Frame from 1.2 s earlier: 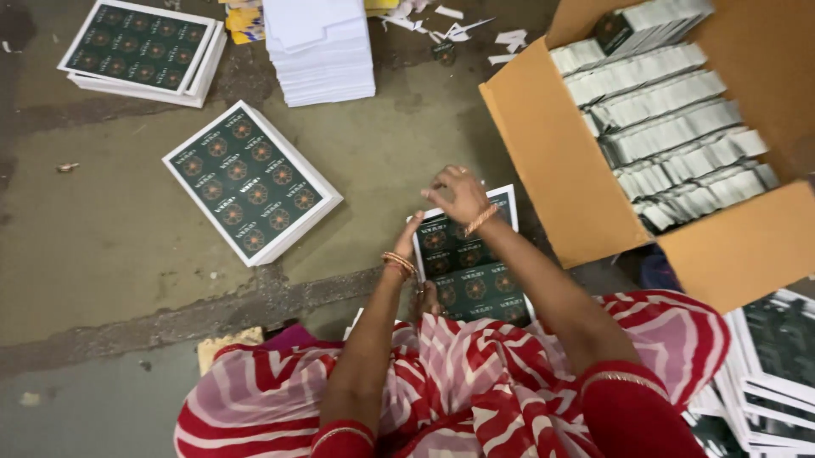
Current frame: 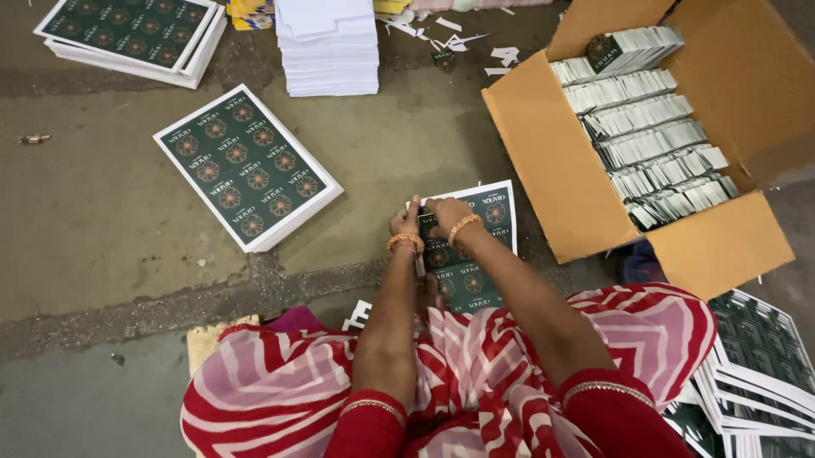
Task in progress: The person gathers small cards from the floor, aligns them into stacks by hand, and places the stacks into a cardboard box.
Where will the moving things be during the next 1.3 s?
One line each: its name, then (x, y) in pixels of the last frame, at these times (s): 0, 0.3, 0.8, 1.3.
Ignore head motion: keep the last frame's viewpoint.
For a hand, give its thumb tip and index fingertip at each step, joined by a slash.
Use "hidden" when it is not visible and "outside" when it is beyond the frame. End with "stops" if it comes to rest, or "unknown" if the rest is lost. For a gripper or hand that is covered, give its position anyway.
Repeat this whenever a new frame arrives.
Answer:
small stack of dark green cards: (429, 223) (428, 225) (433, 223) (464, 178)
right hand: (433, 235)/(428, 210) (432, 232)/(429, 217) (433, 231)/(431, 215) (456, 189)/(467, 180)

